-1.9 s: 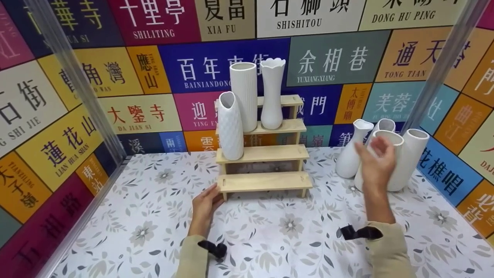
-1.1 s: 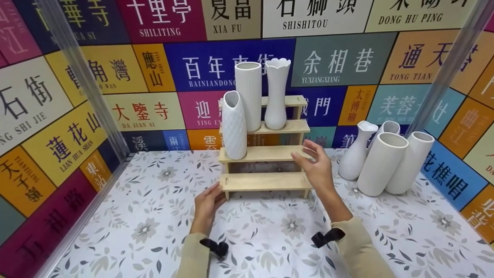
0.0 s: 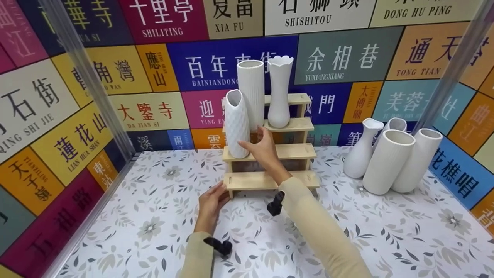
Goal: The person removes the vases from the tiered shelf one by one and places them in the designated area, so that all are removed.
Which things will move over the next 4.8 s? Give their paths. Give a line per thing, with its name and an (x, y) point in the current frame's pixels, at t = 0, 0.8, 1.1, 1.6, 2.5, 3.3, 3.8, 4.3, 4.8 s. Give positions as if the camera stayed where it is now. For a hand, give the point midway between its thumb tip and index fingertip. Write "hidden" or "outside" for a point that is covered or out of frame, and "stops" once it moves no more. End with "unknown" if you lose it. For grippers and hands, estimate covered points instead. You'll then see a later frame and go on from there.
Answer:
white diamond-textured vase with slanted mouth: (237, 124) (236, 124) (237, 124) (241, 128) (279, 138) (326, 142) (343, 149) (350, 159) (353, 161)
right hand: (254, 130) (244, 129) (244, 131) (247, 135) (284, 148) (329, 151) (346, 158) (353, 167) (355, 167)

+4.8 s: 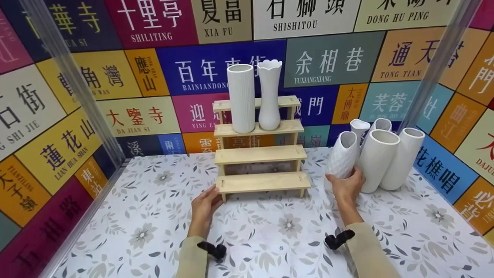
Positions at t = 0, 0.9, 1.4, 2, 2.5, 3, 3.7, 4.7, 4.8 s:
right hand: (344, 167) (350, 162) (351, 161) (357, 162) (353, 161) (353, 161) (353, 162) (348, 141) (343, 140)

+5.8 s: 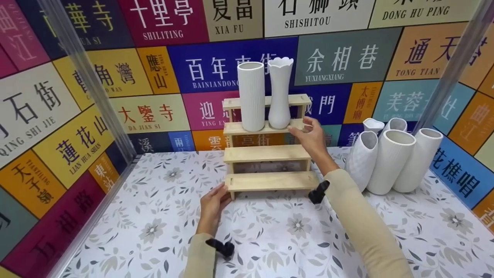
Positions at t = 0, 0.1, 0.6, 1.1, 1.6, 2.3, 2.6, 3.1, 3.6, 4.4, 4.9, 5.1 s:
white vase with scalloped rim: (279, 93) (279, 93) (279, 93) (280, 93) (280, 93) (284, 97) (291, 106) (320, 127) (353, 149) (424, 177) (422, 179) (422, 181)
right hand: (301, 119) (299, 117) (293, 110) (287, 109) (284, 107) (288, 111) (294, 120) (318, 143) (351, 156) (402, 180) (409, 185) (413, 188)

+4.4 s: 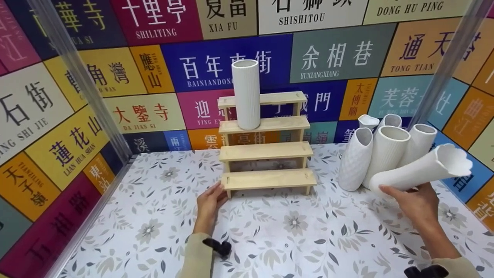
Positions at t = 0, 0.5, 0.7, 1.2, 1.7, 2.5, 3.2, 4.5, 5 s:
right hand: (397, 176) (405, 181) (408, 183) (409, 185) (408, 184) (405, 182) (433, 162) (315, 120) (280, 114)

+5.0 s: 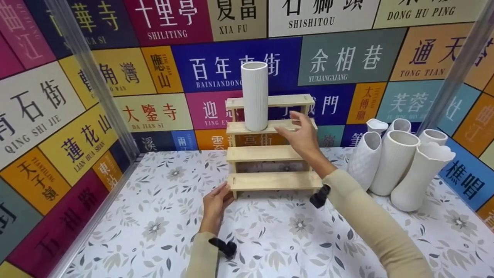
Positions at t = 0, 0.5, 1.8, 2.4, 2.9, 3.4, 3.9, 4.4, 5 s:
white ribbed cylindrical vase: (255, 97) (255, 97) (256, 96) (258, 103) (274, 113) (308, 133) (349, 147) (376, 161) (387, 179)
right hand: (288, 116) (275, 109) (261, 108) (263, 116) (279, 129) (313, 148) (350, 161) (375, 175) (386, 191)

